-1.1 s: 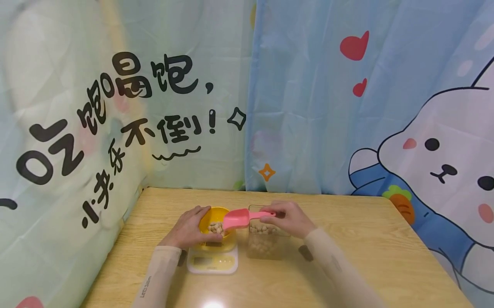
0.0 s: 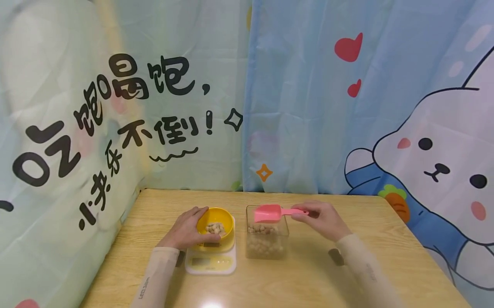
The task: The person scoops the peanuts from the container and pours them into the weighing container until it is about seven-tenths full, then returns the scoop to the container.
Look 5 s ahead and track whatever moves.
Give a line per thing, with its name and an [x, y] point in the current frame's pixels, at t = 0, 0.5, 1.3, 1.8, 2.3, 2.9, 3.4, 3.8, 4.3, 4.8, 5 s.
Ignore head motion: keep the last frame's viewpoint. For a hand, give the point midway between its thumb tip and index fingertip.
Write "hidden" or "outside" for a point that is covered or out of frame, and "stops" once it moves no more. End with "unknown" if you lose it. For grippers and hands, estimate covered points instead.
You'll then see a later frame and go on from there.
pink plastic scoop: [274, 213] [271, 222] [273, 222] [278, 220] [277, 223] [275, 226] [272, 228] [272, 225] [272, 225] [275, 223] [276, 221]
left hand: [232, 217] [232, 216] [268, 214] [270, 215] [270, 216] [271, 216] [270, 216] [271, 217] [270, 216] [268, 216] [259, 212]
right hand: [305, 209] [299, 215] [299, 215] [299, 214] [300, 218] [297, 221] [294, 221] [298, 216] [302, 217] [305, 216] [306, 215]

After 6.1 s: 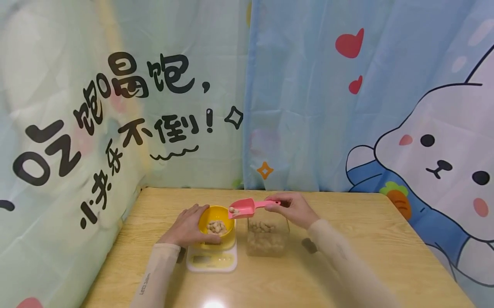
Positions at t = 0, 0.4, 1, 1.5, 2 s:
pink plastic scoop: [249, 207] [235, 214] [236, 215] [255, 210] [278, 221]
small scoopful of peanuts: [234, 210] [221, 222] [216, 228] stops
right hand: [281, 200] [264, 207] [266, 208] [288, 205] [306, 215]

